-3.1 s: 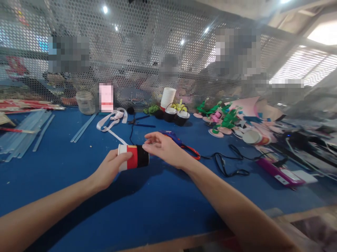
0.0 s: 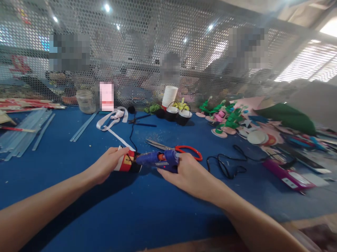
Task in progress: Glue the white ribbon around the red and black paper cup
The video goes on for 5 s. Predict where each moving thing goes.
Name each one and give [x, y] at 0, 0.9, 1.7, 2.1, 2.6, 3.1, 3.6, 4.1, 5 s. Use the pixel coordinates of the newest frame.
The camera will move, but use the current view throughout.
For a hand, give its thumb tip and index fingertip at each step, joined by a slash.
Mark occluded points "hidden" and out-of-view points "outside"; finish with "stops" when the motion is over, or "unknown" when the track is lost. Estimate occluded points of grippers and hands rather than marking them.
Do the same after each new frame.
blue hot glue gun: [161, 159] [162, 155] [164, 154] [165, 153] [165, 152] [165, 153] [165, 154] [164, 149] [165, 152]
left hand: [133, 148]/[132, 157] [134, 150]/[135, 161] [133, 152]/[134, 163] stops
right hand: [161, 167]/[163, 170] [162, 165]/[169, 169] [163, 163]/[174, 172] [164, 164]/[172, 170] [164, 163]/[175, 172] [164, 164]/[173, 171] [164, 166]/[172, 172] [163, 160]/[175, 171] [164, 163]/[172, 169]

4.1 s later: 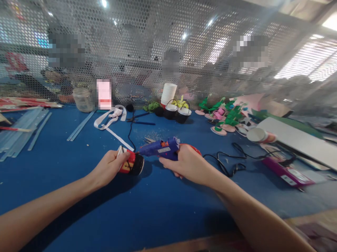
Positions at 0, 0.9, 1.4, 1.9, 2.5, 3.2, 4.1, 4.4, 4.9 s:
blue hot glue gun: [162, 148] [163, 151] [161, 160] [159, 164] [163, 154] [162, 148] [165, 132] [169, 133] [169, 133]
left hand: [132, 153]/[132, 166] [131, 153]/[132, 164] [131, 150]/[134, 162] [131, 150]/[133, 161] [132, 153]/[133, 165] [132, 153]/[132, 167] [132, 153]/[128, 169] [135, 160]/[126, 174] [134, 162]/[130, 173]
right hand: [161, 159]/[173, 171] [163, 163]/[170, 169] [165, 170]/[167, 174] [167, 172]/[167, 176] [165, 163]/[172, 169] [162, 159]/[168, 166] [165, 130]/[167, 133] [134, 150]/[135, 151] [137, 158]/[134, 162]

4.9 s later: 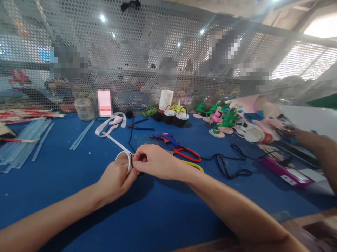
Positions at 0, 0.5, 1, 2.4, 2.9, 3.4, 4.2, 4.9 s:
left hand: [136, 168]/[132, 180] [136, 160]/[131, 174] [134, 156]/[134, 166] [135, 163]/[137, 174] [134, 167]/[134, 179] [133, 167]/[131, 181] [133, 159]/[135, 165] [135, 164]/[131, 173]
right hand: [138, 165]/[136, 168] [139, 156]/[140, 155] [140, 150]/[134, 148] [139, 153]/[134, 153] [139, 155]/[133, 155] [138, 155]/[133, 155] [140, 170]/[136, 153] [139, 164]/[133, 158]

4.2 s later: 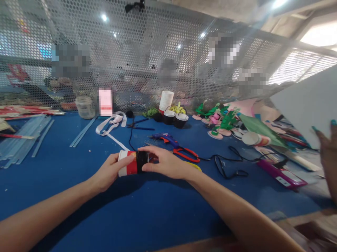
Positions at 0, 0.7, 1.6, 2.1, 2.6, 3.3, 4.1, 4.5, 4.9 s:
blue hot glue gun: [167, 139] [167, 139] [166, 129] [161, 153] [160, 160] [159, 164] [160, 159] [161, 156] [160, 153]
left hand: [135, 156]/[137, 162] [137, 161]/[133, 171] [135, 158]/[126, 170] [133, 153]/[129, 166] [133, 153]/[135, 162] unknown
right hand: [142, 168]/[138, 151] [141, 161]/[135, 155] [165, 141]/[165, 139] [158, 164]/[162, 168] [159, 169]/[164, 173] [161, 172]/[166, 175] [162, 168]/[165, 172] [161, 165]/[167, 171] [161, 163]/[169, 171]

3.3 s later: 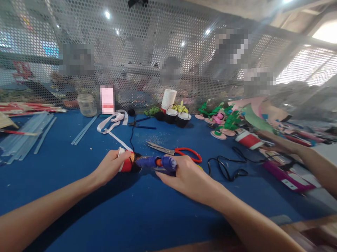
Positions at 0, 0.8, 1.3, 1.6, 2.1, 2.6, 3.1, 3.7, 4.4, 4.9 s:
blue hot glue gun: [159, 163] [160, 159] [161, 156] [161, 153] [160, 152] [162, 156] [160, 163] [160, 165] [162, 154] [162, 152]
right hand: [161, 171]/[166, 175] [162, 167]/[165, 171] [162, 164]/[167, 171] [161, 162]/[170, 170] [161, 163]/[173, 172] [162, 166]/[167, 171] [163, 171]/[171, 177] [162, 175]/[174, 181] [160, 164]/[169, 170] [159, 162]/[168, 170]

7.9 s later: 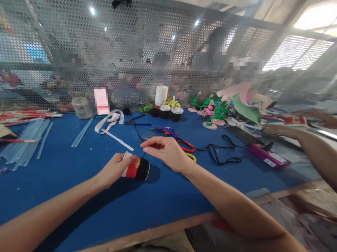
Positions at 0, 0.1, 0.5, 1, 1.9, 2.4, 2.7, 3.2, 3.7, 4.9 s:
red and black paper cup: [135, 167] [135, 168] [136, 169] [138, 169] [139, 169] [136, 158] [133, 163] [133, 164] [132, 161] [129, 159]
blue hot glue gun: [168, 132] [168, 132] [168, 132] [168, 132] [168, 132] [168, 132] [168, 132] [168, 132] [166, 128] [155, 152]
black yarn: [141, 138] [140, 138] [139, 138] [138, 139] [138, 139] [135, 136] [132, 137] [129, 136] stops
left hand: [138, 157]/[135, 167] [138, 157]/[135, 167] [139, 158]/[133, 169] [139, 163]/[132, 176] [138, 166]/[128, 180] [135, 161]/[131, 171] [135, 151]/[138, 161] [137, 156]/[131, 167] [135, 156]/[127, 167] [131, 150]/[134, 159]
right hand: [145, 150]/[141, 147] [145, 149]/[141, 147] [146, 148]/[142, 147] [144, 151]/[139, 150] [142, 154]/[137, 154] [143, 153]/[136, 152] [140, 171]/[134, 151] [145, 149]/[142, 145] [165, 129]/[167, 126] [156, 159]/[163, 163]

